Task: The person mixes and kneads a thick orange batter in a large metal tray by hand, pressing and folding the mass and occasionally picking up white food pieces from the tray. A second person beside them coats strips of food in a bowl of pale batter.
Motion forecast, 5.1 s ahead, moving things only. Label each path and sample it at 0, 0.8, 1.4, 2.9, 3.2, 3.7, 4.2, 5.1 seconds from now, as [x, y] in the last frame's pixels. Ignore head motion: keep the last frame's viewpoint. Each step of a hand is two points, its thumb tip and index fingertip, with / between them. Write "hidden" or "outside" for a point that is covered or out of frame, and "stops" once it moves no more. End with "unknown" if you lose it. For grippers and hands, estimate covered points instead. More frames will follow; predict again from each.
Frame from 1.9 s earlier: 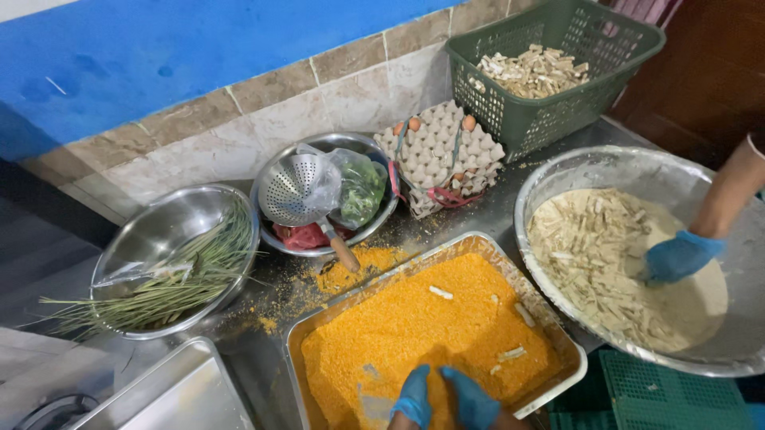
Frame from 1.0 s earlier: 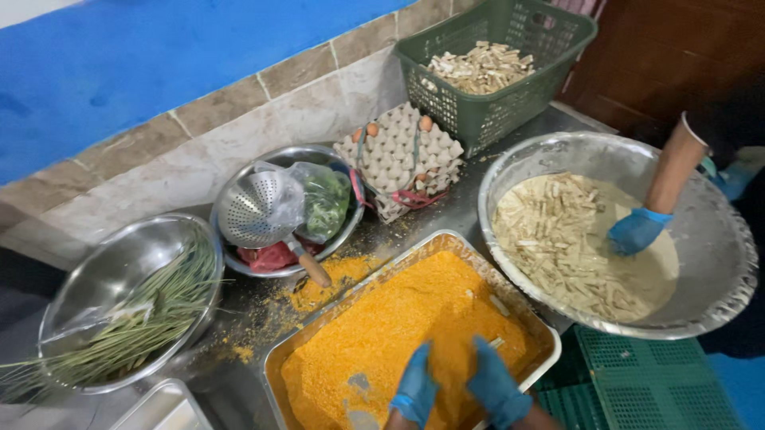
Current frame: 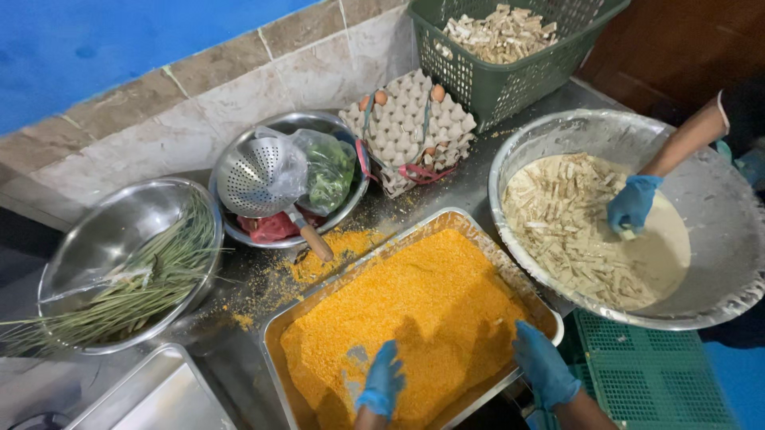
orange breadcrumb mixture: [404, 320] [410, 327] [407, 329] [407, 322] [408, 320] [415, 331] stops
left hand: [389, 343]/[392, 334] [379, 300]/[370, 293] [397, 325]/[412, 322] [379, 370]/[391, 374] [408, 342]/[427, 346] [346, 363]/[349, 356] [340, 330]/[317, 317] [420, 357]/[425, 349]
right hand: [523, 318]/[511, 315] [429, 337]/[428, 332] [502, 336]/[491, 325] [404, 389]/[415, 364] [412, 366]/[407, 363] [483, 322]/[482, 303] [462, 361]/[456, 349] [422, 362]/[411, 361]

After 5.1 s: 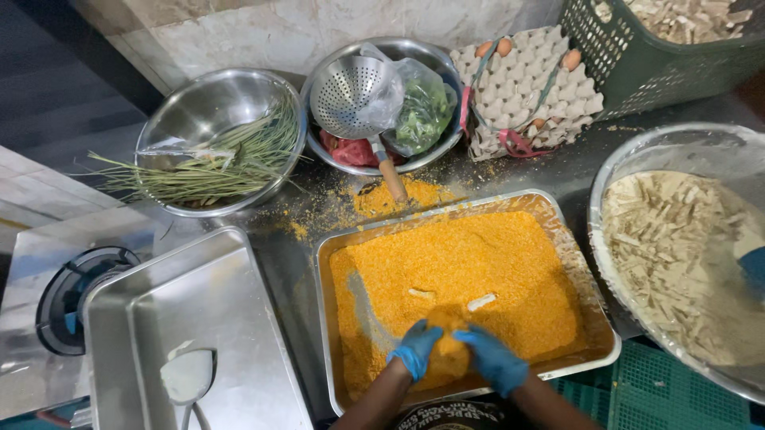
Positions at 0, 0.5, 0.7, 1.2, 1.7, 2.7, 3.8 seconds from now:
left hand: [445, 322]/[451, 316] [393, 295]/[381, 286] [406, 335]/[396, 331] [440, 305]/[434, 289] [398, 324]/[395, 319] [395, 315]/[392, 319] [427, 293]/[437, 292]
right hand: [449, 328]/[437, 323] [489, 326]/[484, 310] [441, 353]/[448, 331] [477, 311]/[470, 293] [454, 348]/[464, 323] [546, 324]/[556, 305] [479, 342]/[462, 308]

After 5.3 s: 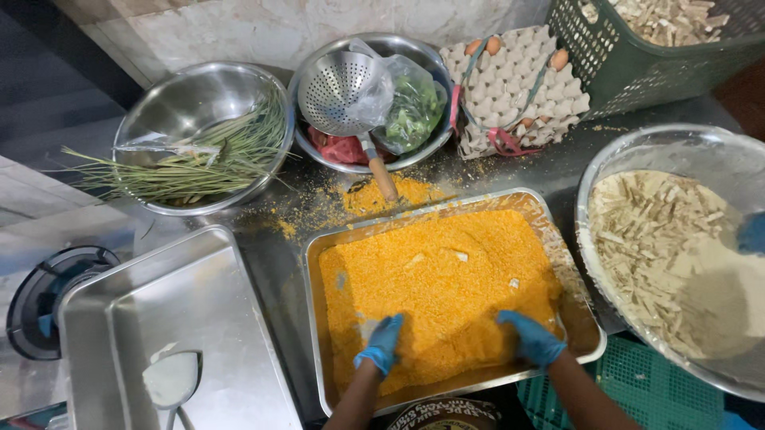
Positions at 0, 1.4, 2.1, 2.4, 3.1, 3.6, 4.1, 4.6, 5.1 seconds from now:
left hand: [404, 306]/[398, 303] [404, 331]/[402, 330] [444, 340]/[447, 330] [417, 332]/[409, 326] [438, 358]/[437, 350] [424, 303]/[423, 284] [349, 294]/[343, 286] [372, 288]/[370, 283] [387, 284]/[408, 282]
right hand: [494, 310]/[486, 314] [505, 315]/[525, 296] [469, 318]/[456, 307] [504, 286]/[505, 271] [450, 353]/[447, 332] [521, 290]/[521, 275] [479, 302]/[476, 285] [503, 311]/[503, 303] [464, 301]/[471, 287]

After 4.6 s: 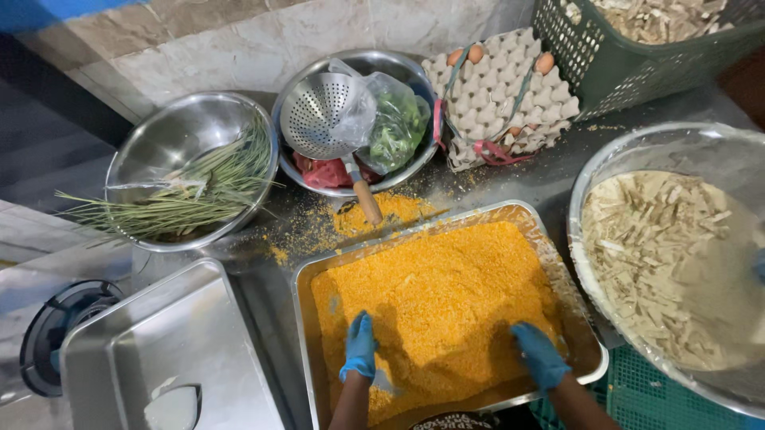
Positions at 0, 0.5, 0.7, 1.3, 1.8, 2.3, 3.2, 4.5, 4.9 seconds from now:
orange breadcrumb mixture: [435, 315] [437, 315] [434, 315] [438, 316] [441, 317] [442, 316] [441, 315] [449, 299] [443, 303]
left hand: [370, 308]/[369, 302] [385, 304]/[407, 300] [342, 286]/[343, 282] [344, 298]/[361, 300] [370, 305]/[389, 312] [379, 337]/[414, 331] [342, 331]/[361, 329] [352, 329]/[368, 331] [380, 336]/[413, 326]
right hand: [506, 325]/[507, 316] [464, 319]/[472, 302] [491, 242]/[498, 227] [486, 251]/[488, 249] [474, 283]/[461, 282] [447, 319]/[446, 310] [490, 296]/[481, 290] [470, 291]/[467, 288] [446, 331]/[453, 314]

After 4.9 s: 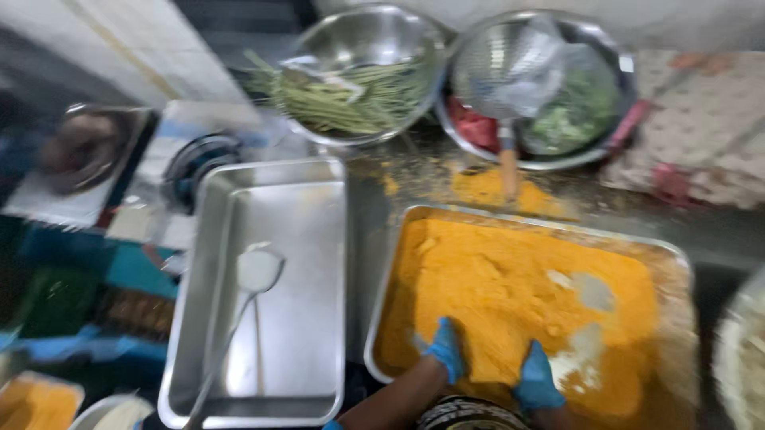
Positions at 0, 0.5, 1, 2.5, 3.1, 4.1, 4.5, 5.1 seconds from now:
left hand: [439, 304]/[472, 313] [456, 325]/[489, 330] [393, 284]/[397, 278] [453, 315]/[487, 332] [434, 335]/[449, 339] [423, 226]/[419, 216] [457, 258]/[456, 268] [444, 269]/[460, 284]
right hand: [508, 335]/[521, 323] [504, 342]/[508, 328] [608, 275]/[598, 266] [530, 335]/[513, 329] [520, 374]/[534, 344] [601, 233]/[591, 234] [539, 279]/[531, 277] [564, 293]/[540, 297]

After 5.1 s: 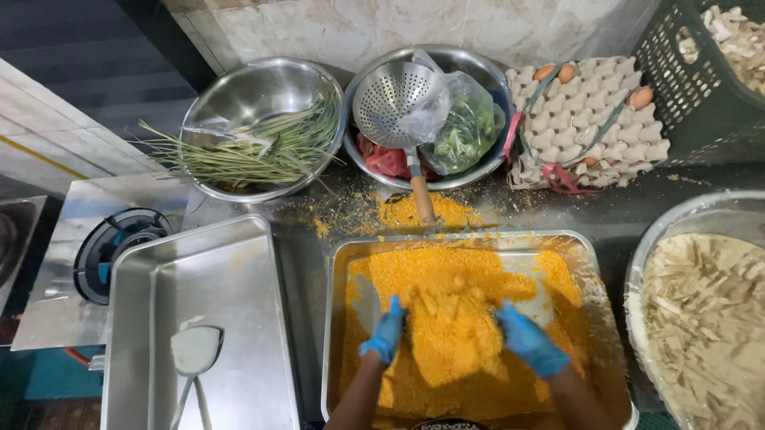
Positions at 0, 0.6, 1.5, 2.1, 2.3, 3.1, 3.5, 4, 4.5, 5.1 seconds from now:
left hand: [392, 296]/[412, 306] [378, 314]/[409, 315] [401, 315]/[418, 312] [443, 339]/[459, 339] [411, 301]/[420, 297] [362, 287]/[377, 293] [402, 323]/[395, 316] [406, 334]/[432, 332] [410, 339]/[438, 346] [357, 272]/[359, 263]
right hand: [501, 293]/[484, 301] [500, 302]/[482, 306] [527, 331]/[518, 318] [459, 352]/[460, 330] [509, 298]/[496, 289] [503, 287]/[493, 284] [493, 305]/[474, 309] [486, 318]/[468, 315] [482, 342]/[471, 337] [533, 247]/[524, 245]

